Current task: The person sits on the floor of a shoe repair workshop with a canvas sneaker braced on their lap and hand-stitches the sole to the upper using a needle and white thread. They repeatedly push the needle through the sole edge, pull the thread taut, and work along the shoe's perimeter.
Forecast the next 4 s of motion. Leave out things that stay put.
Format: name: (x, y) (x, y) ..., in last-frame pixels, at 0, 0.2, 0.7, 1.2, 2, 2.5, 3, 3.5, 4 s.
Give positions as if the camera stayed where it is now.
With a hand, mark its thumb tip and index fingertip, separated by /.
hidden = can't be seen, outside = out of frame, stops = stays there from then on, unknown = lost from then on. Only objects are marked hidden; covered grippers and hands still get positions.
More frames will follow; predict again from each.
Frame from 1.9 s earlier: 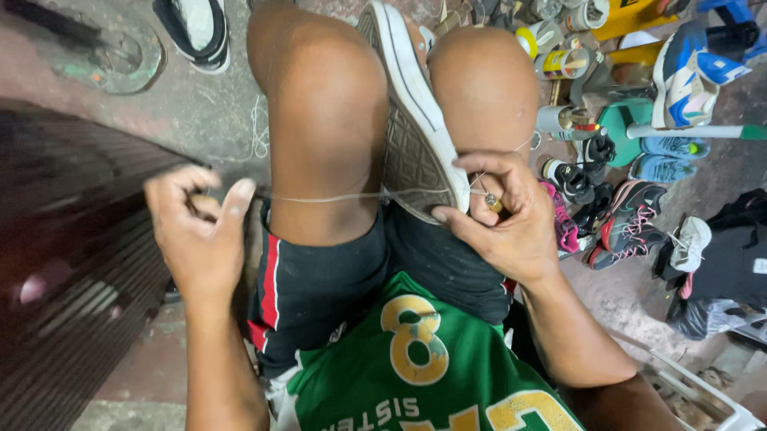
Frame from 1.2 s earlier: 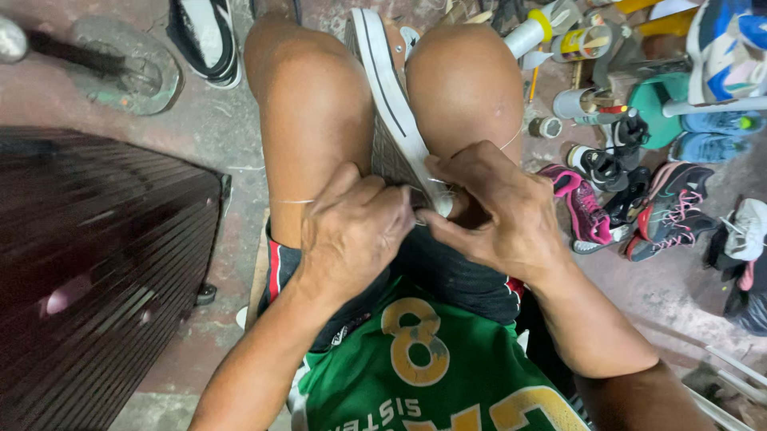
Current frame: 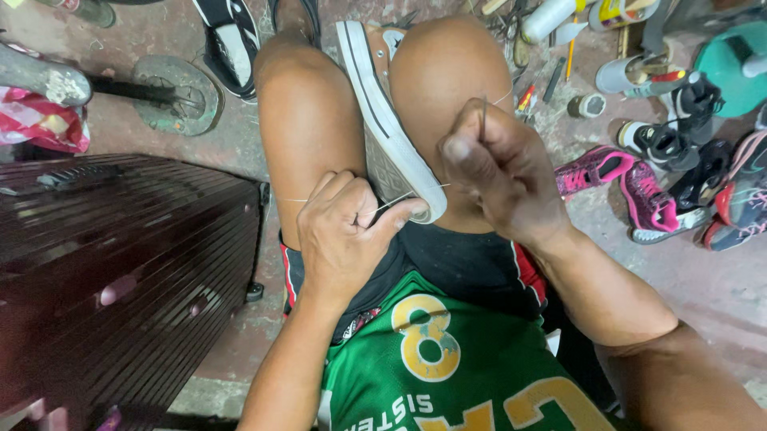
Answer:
stitching awl with yellowish handle: (483, 122) (474, 145) (390, 171) (455, 211) (478, 239) (479, 241) (496, 221) (512, 201) (495, 197)
white thread: (393, 201) (394, 190) (307, 200) (324, 198) stops
left hand: (421, 209)/(362, 222) (429, 222)/(371, 206) (427, 227)/(382, 196) (442, 258)/(396, 230) (459, 249)/(406, 236) (460, 248)/(409, 233) (465, 234)/(417, 211) (468, 234)/(421, 204) (453, 240)/(409, 203)
right hand: (456, 145)/(470, 169) (432, 151)/(450, 157) (393, 198)/(381, 128) (422, 238)/(435, 197) (493, 246)/(474, 228) (494, 246)/(470, 228) (504, 237)/(477, 212) (490, 204)/(481, 201) (474, 203)/(473, 200)

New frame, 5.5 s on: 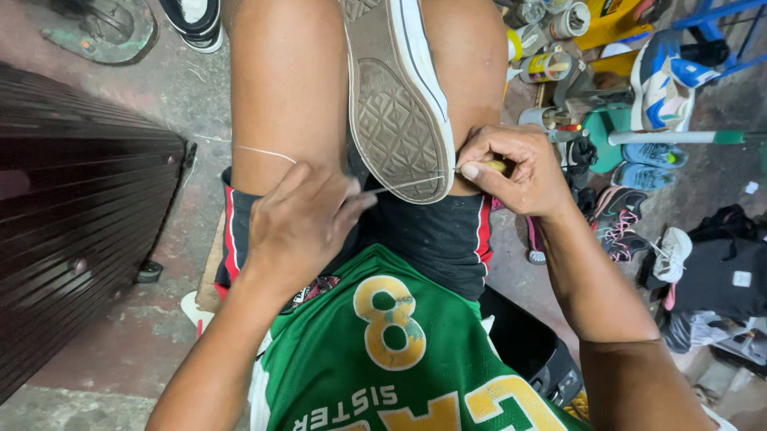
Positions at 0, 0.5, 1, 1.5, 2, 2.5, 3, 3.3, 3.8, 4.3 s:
stitching awl with yellowish handle: (489, 168) (464, 178) (449, 181) (444, 176) (464, 173) (508, 190) (469, 219) (519, 205) hidden hidden
white thread: (378, 189) (401, 188) (333, 184) (321, 184) (328, 175) (458, 181) (463, 162) (459, 200) (439, 212) (456, 164)
left hand: (366, 201)/(347, 189) (387, 182)/(397, 170) (421, 186)/(416, 169) (412, 179)/(405, 162) (454, 196)/(420, 151) (467, 206)/(445, 158) (456, 184)/(465, 172) (440, 194)/(447, 153) (467, 210)/(483, 127) (486, 208)/(477, 111)
right hand: (466, 167)/(470, 171) (472, 183)/(460, 172) (463, 186)/(460, 178) (447, 187)/(462, 178) (450, 185)/(494, 179) (498, 193)/(527, 192) (462, 228)/(471, 184) (487, 213)/(495, 204) (461, 193)/(470, 184) (638, 119)/(643, 88)

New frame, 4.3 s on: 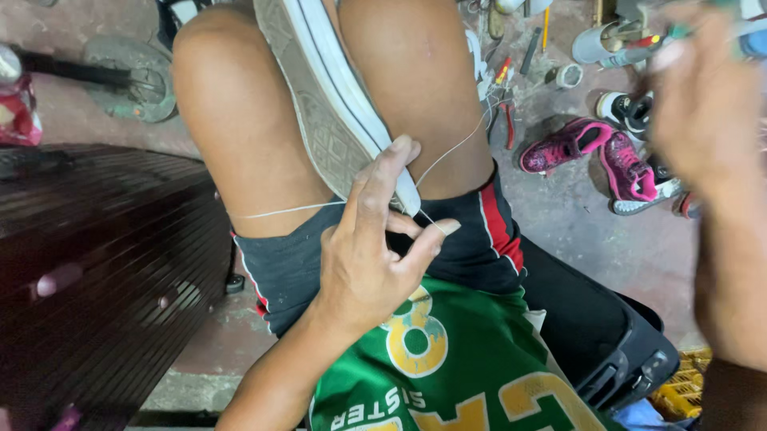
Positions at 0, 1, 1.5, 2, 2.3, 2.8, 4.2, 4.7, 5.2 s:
white thread: (437, 165) (369, 201) (320, 210) (307, 218) (311, 211) (265, 218) (430, 183) (456, 155) (456, 155)
left hand: (452, 226)/(392, 141) (327, 219)/(336, 208) (270, 220)/(224, 257) (172, 233)/(162, 271) (209, 219)/(154, 209) (378, 197)/(346, 226) (396, 200)/(343, 199) (409, 209)/(358, 197) (411, 207)/(358, 198)
right hand: (662, 61)/(658, 20) (387, 217)/(394, 172) (380, 210)/(383, 171) (386, 214)/(390, 176) (396, 222)/(403, 159) (394, 234)/(399, 162) (492, 133)/(483, 154) (453, 203)/(435, 178) (450, 200)/(429, 176)

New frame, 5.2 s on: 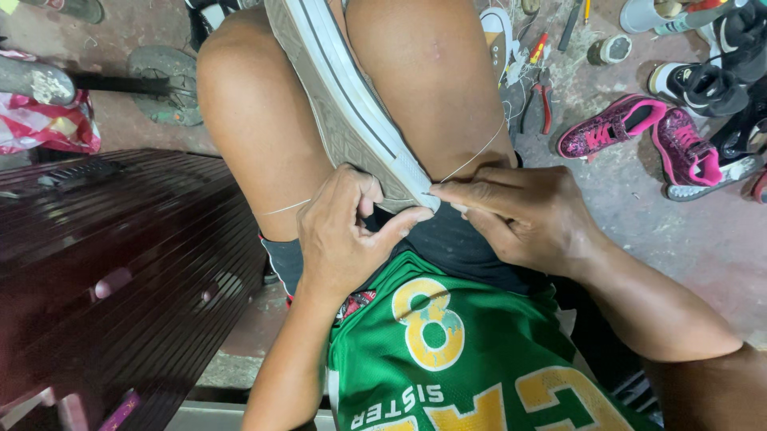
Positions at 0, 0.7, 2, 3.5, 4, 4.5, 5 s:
stitching awl with yellowish handle: (453, 201) (437, 171) (462, 153) (437, 188) (433, 189) (425, 185) (449, 180)
white thread: (470, 160) (470, 160) (470, 160) (307, 226) (321, 227) (300, 229) (400, 189)
left hand: (425, 214)/(370, 207) (430, 194)/(376, 180) (417, 197)/(380, 168) (360, 212)/(371, 194) (402, 208)/(391, 197) (388, 204)/(379, 195) (435, 198)/(367, 167)
right hand: (465, 207)/(441, 183) (466, 166)/(448, 159) (431, 158)/(447, 159) (460, 187)/(445, 182) (454, 193)/(445, 186) (430, 201)/(448, 184) (451, 185)/(496, 168)

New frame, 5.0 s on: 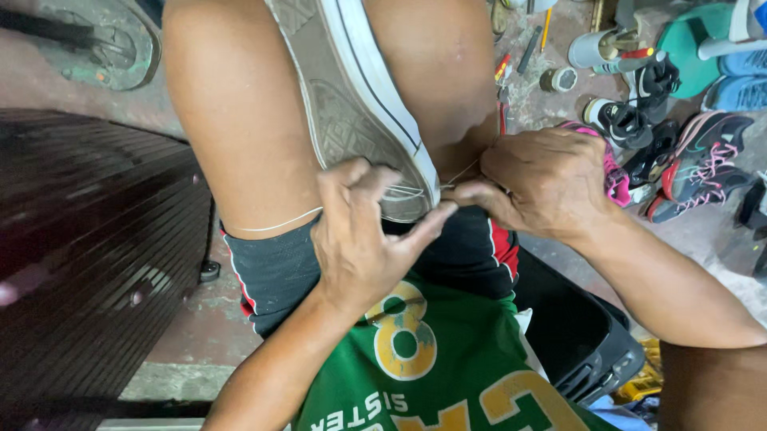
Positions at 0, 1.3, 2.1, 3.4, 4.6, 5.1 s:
stitching awl with yellowish handle: (453, 187) (554, 230) hidden hidden hidden hidden
white thread: (401, 192) (475, 224) (490, 151) (397, 206) (385, 208) (356, 176)
left hand: (445, 205)/(388, 167) (423, 247)/(445, 189) (474, 248)/(439, 159) (395, 227)/(336, 237) (400, 217)/(366, 239) (347, 163)/(327, 203)
right hand: (456, 193)/(501, 179) (505, 239)/(511, 231) (702, 91)/(707, 61) (403, 215)/(422, 176) (440, 269)/(471, 171) (409, 218)/(418, 157)

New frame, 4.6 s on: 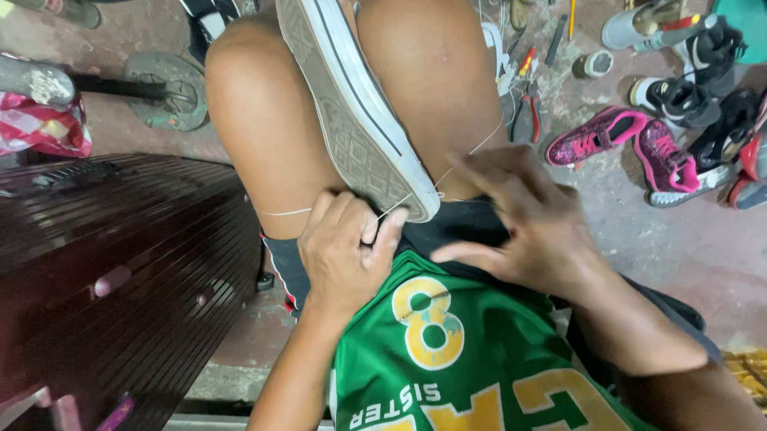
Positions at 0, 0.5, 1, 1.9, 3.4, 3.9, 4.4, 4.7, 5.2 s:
tan canvas sneaker with white sole edge: (354, 98) (350, 86) (357, 98) (352, 86) (338, 68) (328, 96) (310, 103) (304, 104) (317, 112)
stitching awl with yellowish handle: hidden hidden hidden hidden hidden (491, 139) (487, 136) (465, 145) (435, 181)
white thread: (395, 205) (367, 179) (463, 183) (458, 149) (276, 190) (276, 190) (276, 190) (276, 190) (346, 192)
left hand: (399, 208)/(368, 230) (345, 162)/(329, 198) (397, 202)/(378, 193) (424, 205)/(367, 192) (427, 184)/(369, 168) (428, 197)/(382, 156) (414, 198)/(376, 159) (408, 198)/(371, 160) (272, 214)/(269, 217)
right hand: (436, 253)/(449, 156) (408, 208)/(405, 150) (520, 169)/(520, 182) (530, 141)/(508, 124) (462, 160)/(437, 149) (459, 148)/(470, 147) (452, 145)/(471, 147) (432, 152)/(446, 152) (443, 184)/(433, 184)

